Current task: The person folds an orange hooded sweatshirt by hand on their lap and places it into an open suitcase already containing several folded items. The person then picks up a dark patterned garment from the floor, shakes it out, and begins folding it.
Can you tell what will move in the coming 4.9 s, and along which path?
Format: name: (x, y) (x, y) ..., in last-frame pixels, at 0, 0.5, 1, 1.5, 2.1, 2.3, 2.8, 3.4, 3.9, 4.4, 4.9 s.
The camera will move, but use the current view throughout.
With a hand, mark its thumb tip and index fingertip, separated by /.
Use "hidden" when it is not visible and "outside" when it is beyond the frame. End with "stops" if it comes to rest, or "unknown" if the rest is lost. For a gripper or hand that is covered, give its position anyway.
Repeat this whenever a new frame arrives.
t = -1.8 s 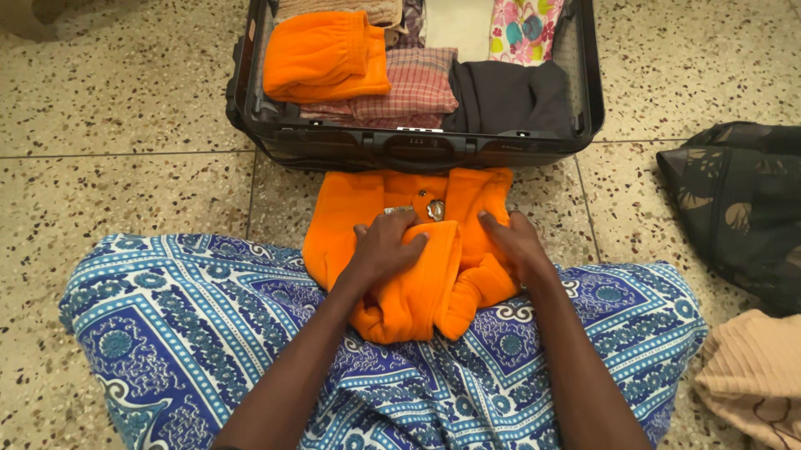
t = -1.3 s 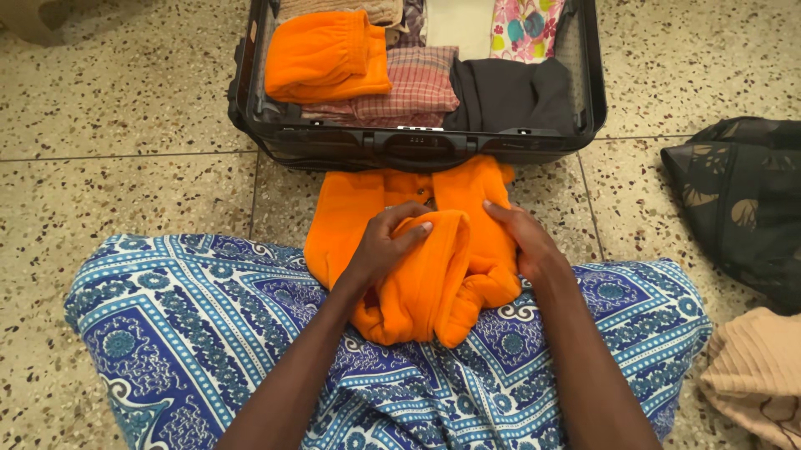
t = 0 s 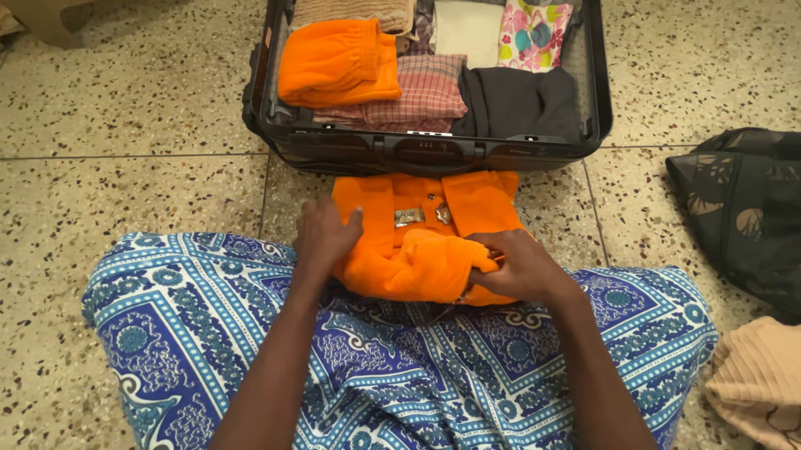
orange hooded sweatshirt: (425, 240) (430, 252) (433, 252) (440, 249) (443, 248) (446, 246) (450, 257) (448, 283) (449, 283) (452, 283) (455, 272)
left hand: (360, 213)/(329, 207) (365, 231)/(342, 227) (376, 228)/(372, 224) (380, 228)/(379, 197) (375, 220)/(364, 205) (373, 225)/(370, 202) (377, 250)/(377, 213) (357, 286)/(397, 255) (393, 271)/(365, 253) (390, 272)/(373, 256) (393, 236)/(374, 209)
right hand: (469, 274)/(464, 246) (462, 256)/(468, 232) (491, 221)/(495, 230) (514, 226)/(506, 206) (523, 221)/(514, 199) (530, 222)/(524, 195) (546, 255)/(540, 236) (550, 273)/(536, 264) (566, 232)/(544, 258) (521, 263)/(532, 266) (524, 257)/(529, 238)

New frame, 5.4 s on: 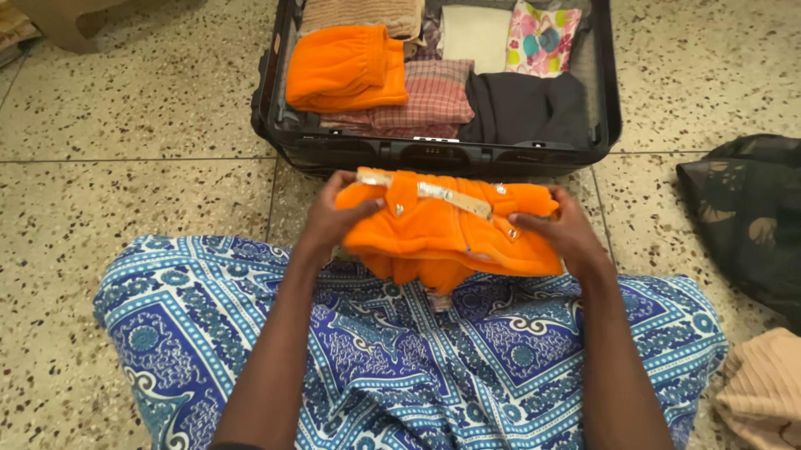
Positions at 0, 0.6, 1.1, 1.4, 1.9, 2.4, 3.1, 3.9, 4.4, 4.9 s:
left hand: (380, 204)/(365, 184) (446, 235)/(421, 193) (440, 242)/(416, 194) (447, 240)/(412, 190) (400, 207)/(360, 183) (392, 202)/(327, 199) (380, 205)/(364, 207) (357, 195)/(364, 218) (371, 196)/(364, 232) (366, 197)/(365, 222)
right hand: (513, 219)/(527, 196) (504, 226)/(528, 192) (438, 221)/(452, 189) (463, 210)/(487, 184) (496, 200)/(527, 186) (508, 201)/(533, 199) (515, 202)/(540, 209) (517, 201)/(528, 229) (523, 205)/(526, 242) (524, 210)/(529, 239)

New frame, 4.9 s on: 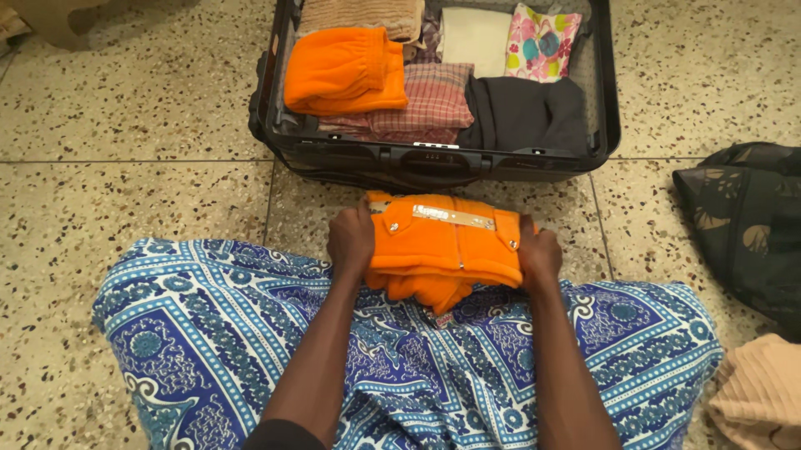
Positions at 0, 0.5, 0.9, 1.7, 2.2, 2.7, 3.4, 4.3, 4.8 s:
orange hooded sweatshirt: (444, 245) (440, 249) (443, 249) (443, 249) (442, 251) (448, 234) (518, 192) (534, 221) (509, 221)
left hand: (366, 199)/(364, 224) (435, 224)/(425, 190) (440, 238)/(424, 206) (399, 216)/(359, 198) (383, 212)/(376, 223) (381, 202)/(390, 189) (456, 142)/(486, 142) (396, 166)/(423, 183) (408, 210)/(415, 200)
right hand: (523, 212)/(528, 241) (516, 209)/(528, 228) (456, 216)/(465, 202) (518, 214)/(533, 219) (526, 207)/(510, 217) (533, 201)/(515, 214) (566, 186)/(538, 153) (560, 188)/(516, 168) (554, 194)/(508, 179)

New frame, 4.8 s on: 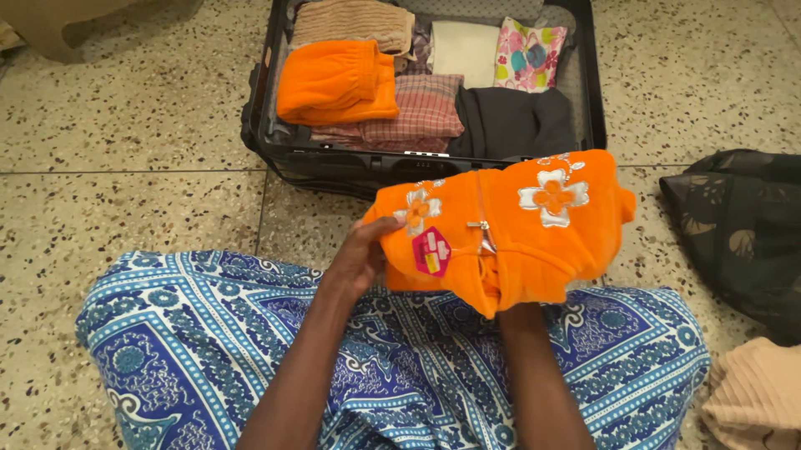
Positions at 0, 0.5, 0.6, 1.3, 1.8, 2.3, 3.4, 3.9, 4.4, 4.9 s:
orange hooded sweatshirt: (498, 233) (445, 249) (437, 257) stops
left hand: (397, 222)/(405, 212) (366, 219)/(370, 217) (371, 224)/(372, 223) (378, 225)/(373, 209) (453, 290)/(425, 274) (426, 286)/(405, 285) (438, 261)/(422, 268) (427, 258)/(417, 216) (428, 251)/(416, 215) (428, 232)/(420, 211)
right hand: (542, 205)/(496, 190) (555, 219)/(539, 220) (529, 229)/(527, 232) (435, 254)/(432, 247) (472, 243)/(469, 240) (464, 254)/(459, 236) (436, 262)/(442, 254) (446, 226)/(451, 207) (467, 220)/(478, 203) (440, 255)/(438, 243)

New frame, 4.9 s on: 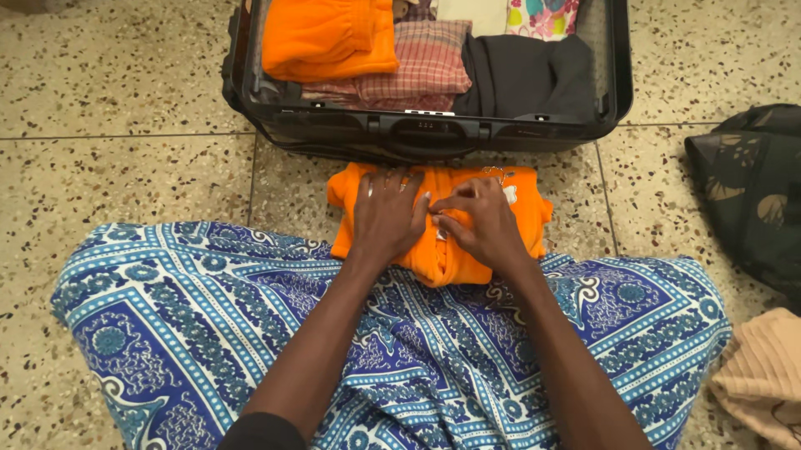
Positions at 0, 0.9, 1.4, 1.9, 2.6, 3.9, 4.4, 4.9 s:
left hand: (428, 197)/(418, 175) (441, 205)/(418, 176) (431, 198)/(412, 168) (394, 182)/(377, 173) (372, 182)/(336, 189) (358, 178)/(350, 199) (362, 176)/(351, 206) (368, 173)/(340, 162)
right hand: (441, 222)/(438, 209) (446, 226)/(450, 223) (470, 200)/(468, 186) (481, 185)/(491, 167) (516, 177)/(531, 198) (514, 184)/(535, 205) (512, 183)/(533, 203) (513, 181)/(536, 189)

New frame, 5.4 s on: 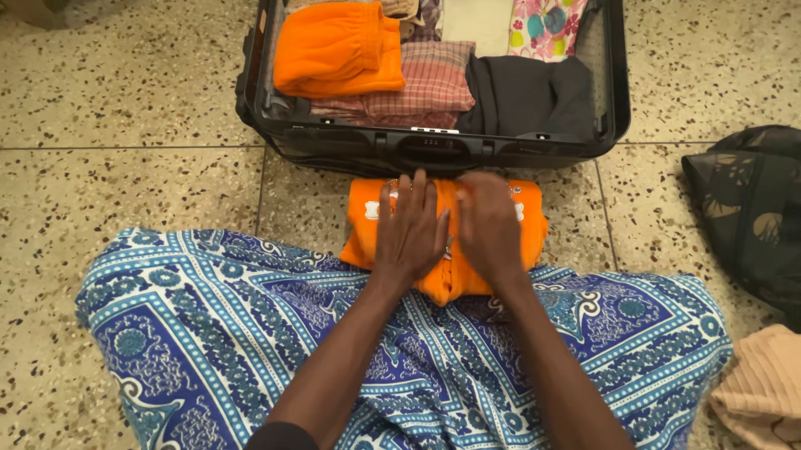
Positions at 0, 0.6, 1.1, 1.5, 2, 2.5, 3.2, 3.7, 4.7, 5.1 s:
left hand: (448, 214)/(429, 183) (432, 204)/(403, 170) (429, 208)/(404, 177) (428, 210)/(408, 180) (433, 206)/(410, 180) (413, 188)/(396, 181) (392, 190)/(365, 219) (390, 211)/(382, 214) (427, 211)/(395, 179) (388, 201)/(337, 205)
right hand: (463, 199)/(468, 181) (472, 196)/(482, 176) (456, 194)/(467, 180) (450, 205)/(460, 184) (484, 187)/(494, 177) (476, 195)/(481, 185) (507, 195)/(518, 207) (514, 196)/(517, 201) (509, 190)/(537, 190) (512, 199)/(527, 206)

